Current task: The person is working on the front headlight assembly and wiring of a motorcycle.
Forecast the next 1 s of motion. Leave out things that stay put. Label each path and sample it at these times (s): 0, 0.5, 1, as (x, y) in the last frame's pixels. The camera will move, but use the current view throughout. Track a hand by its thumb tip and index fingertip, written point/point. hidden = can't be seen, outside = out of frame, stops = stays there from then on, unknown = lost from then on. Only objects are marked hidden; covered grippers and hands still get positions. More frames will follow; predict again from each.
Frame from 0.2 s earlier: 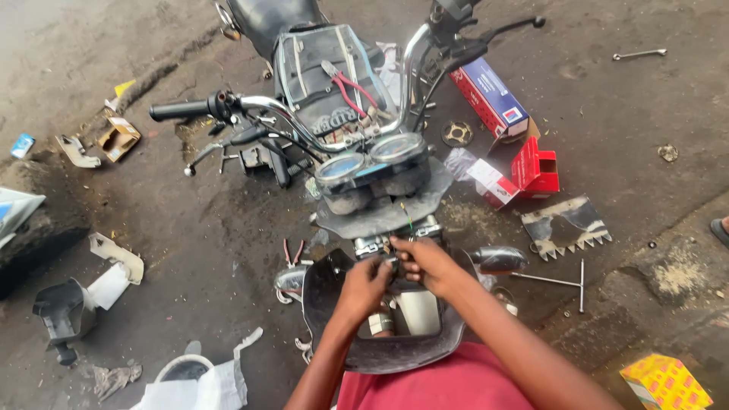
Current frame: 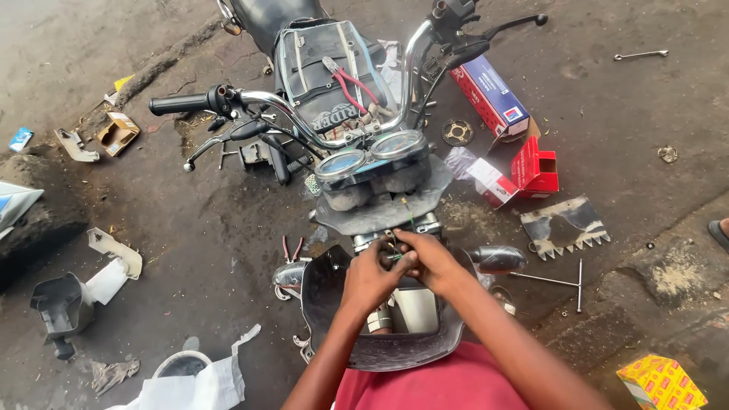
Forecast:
black wiring bundle with green wire: (391, 251) (392, 247) (402, 237)
left hand: (410, 254)/(389, 245) (396, 256)/(385, 264) (351, 257)/(345, 268)

